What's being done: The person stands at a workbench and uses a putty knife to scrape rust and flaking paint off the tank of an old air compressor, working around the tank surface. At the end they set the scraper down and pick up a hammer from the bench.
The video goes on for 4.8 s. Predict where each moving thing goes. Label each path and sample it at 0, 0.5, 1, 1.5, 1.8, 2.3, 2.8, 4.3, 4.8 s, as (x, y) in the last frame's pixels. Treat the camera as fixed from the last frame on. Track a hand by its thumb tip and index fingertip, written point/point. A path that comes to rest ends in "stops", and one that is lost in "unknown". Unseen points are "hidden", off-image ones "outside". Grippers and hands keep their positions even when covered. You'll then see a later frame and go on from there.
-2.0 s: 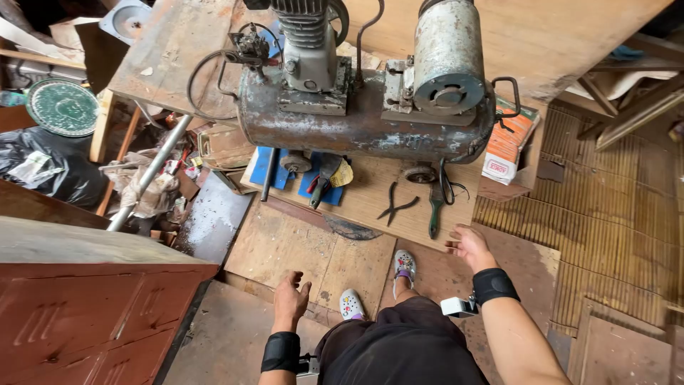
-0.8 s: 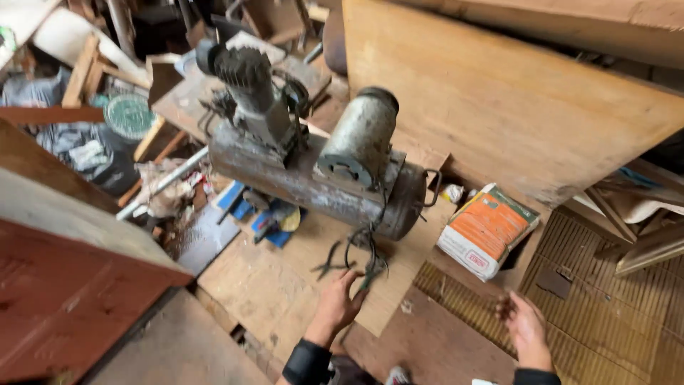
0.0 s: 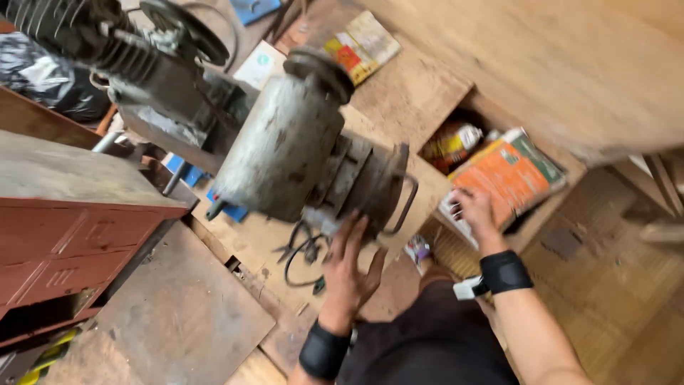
small dark flat scraper: hidden (409, 149) (419, 130) (410, 142) (404, 151) (404, 163) (410, 170) hidden (411, 161)
left hand: (381, 248)/(365, 219) (413, 222)/(393, 209) (414, 214)/(394, 205) (411, 212)/(391, 204) (409, 216)/(389, 206) (419, 231)/(402, 199) (424, 230)/(410, 198) stops
right hand: (456, 195)/(451, 195) (411, 142)/(411, 121) (427, 128)/(424, 120) (421, 135)/(407, 131) (413, 139)/(403, 138) (413, 152)/(397, 155) (424, 162)/(406, 159) (417, 168)/(402, 168) (424, 164)/(410, 158)

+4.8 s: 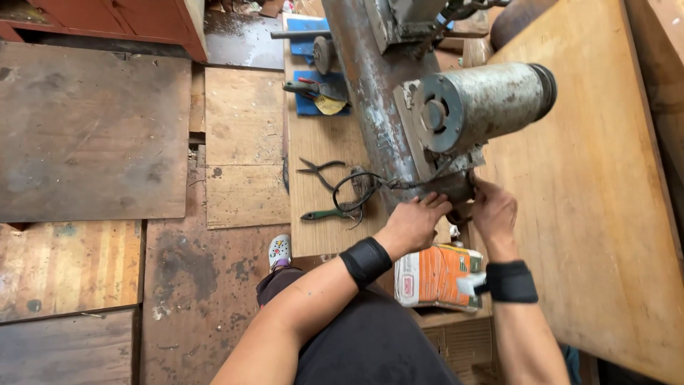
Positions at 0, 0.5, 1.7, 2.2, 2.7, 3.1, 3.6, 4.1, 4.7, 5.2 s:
small dark flat scraper: (472, 183) (467, 178) hidden hidden (472, 188) (461, 178) (460, 169) (455, 164) (448, 159) (436, 168)
left hand: (431, 231)/(448, 205) (429, 228)/(446, 204) (427, 226)/(446, 203) (425, 230)/(445, 209) (420, 225)/(443, 205) (416, 222)/(439, 197) (412, 226)/(435, 197) (414, 218)/(430, 188) (418, 225)/(429, 194) (422, 225)/(429, 197)
right hand: (480, 193)/(474, 181) (468, 187)/(467, 173) (463, 187)/(465, 174) (458, 192)/(457, 179) (472, 187)/(472, 178) (469, 182)/(469, 174) (467, 175)/(467, 172) (458, 174)/(457, 166) (456, 166)/(455, 155) (440, 166)/(436, 161)

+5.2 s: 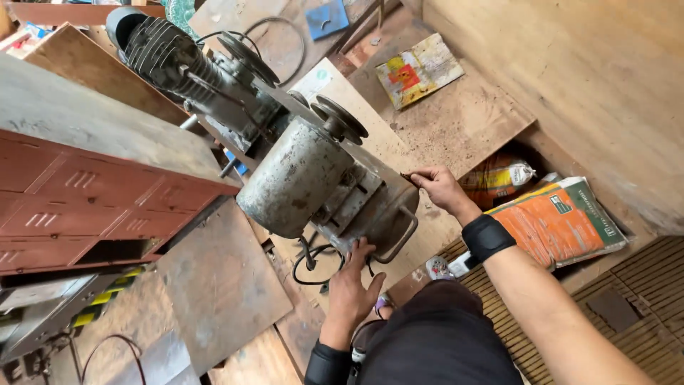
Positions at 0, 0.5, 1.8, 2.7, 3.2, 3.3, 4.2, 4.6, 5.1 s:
small dark flat scraper: (410, 178) (414, 188) (414, 196) (412, 201) (406, 194) (388, 205) (407, 194) (415, 202) (409, 199)
left hand: (383, 276)/(373, 247) (382, 274)/(369, 249) (384, 269)/(372, 258) (378, 277)/(368, 267) (377, 279)/(367, 269) (376, 277)/(366, 269) (382, 278)/(372, 269) stops
right hand: (411, 174)/(405, 171) (414, 186)/(408, 182) (417, 193)/(410, 193) (412, 198)/(407, 195) (411, 193)/(402, 193) (399, 201)/(391, 203) (408, 195)/(403, 198) (410, 207)/(402, 200) (408, 204)/(404, 198)

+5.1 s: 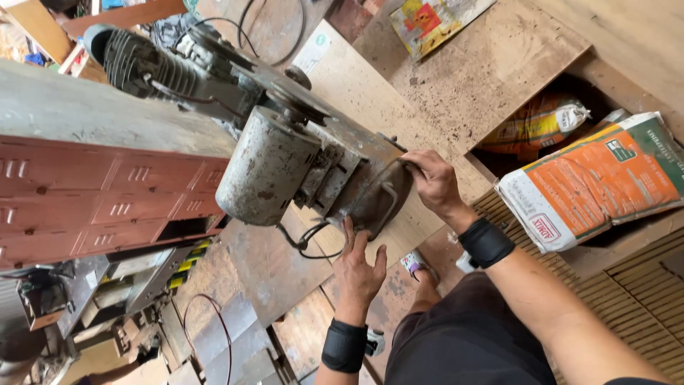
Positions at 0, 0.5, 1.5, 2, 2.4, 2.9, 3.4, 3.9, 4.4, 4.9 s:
small dark flat scraper: (407, 164) (412, 174) (417, 169) (415, 159) (404, 160) (401, 158) (406, 148) (387, 171) (424, 146) (421, 165)
left hand: (382, 246)/(369, 235) (381, 247)/(366, 235) (380, 247)/(368, 236) (381, 245)/(369, 235) (384, 244)/(372, 235) (391, 238)/(376, 224) (390, 238)/(375, 222) stops
right hand: (406, 170)/(401, 163) (410, 181)/(405, 172) (416, 170)/(410, 166) (411, 158)/(405, 163) (407, 160)/(394, 155) (407, 151)/(395, 151) (413, 144)/(400, 146) (397, 164)/(383, 166) (428, 148)/(415, 144) (416, 161)/(415, 151)

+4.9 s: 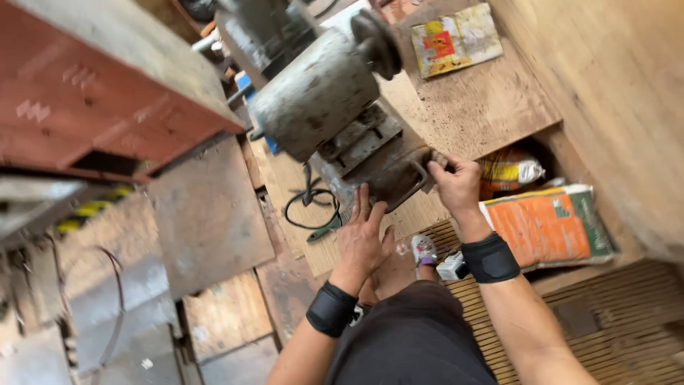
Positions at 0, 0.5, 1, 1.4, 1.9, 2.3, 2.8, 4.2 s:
small dark flat scraper: (434, 169) (427, 178) (426, 191) (419, 186) (418, 163) (416, 160) stops
left hand: (391, 229)/(384, 206) (386, 233)/(376, 212) (388, 235)/(377, 215) (386, 231)/(376, 213) (388, 224)/(376, 209) (386, 220)/(376, 210) (386, 219)/(376, 207) (385, 213)/(378, 206)
right hand: (432, 163)/(433, 154) (423, 179)/(421, 178) (425, 193)/(418, 190) (425, 176)/(419, 180) (416, 161)/(413, 153) (417, 159)/(410, 153) (419, 155)/(410, 150) (420, 154)/(412, 150)

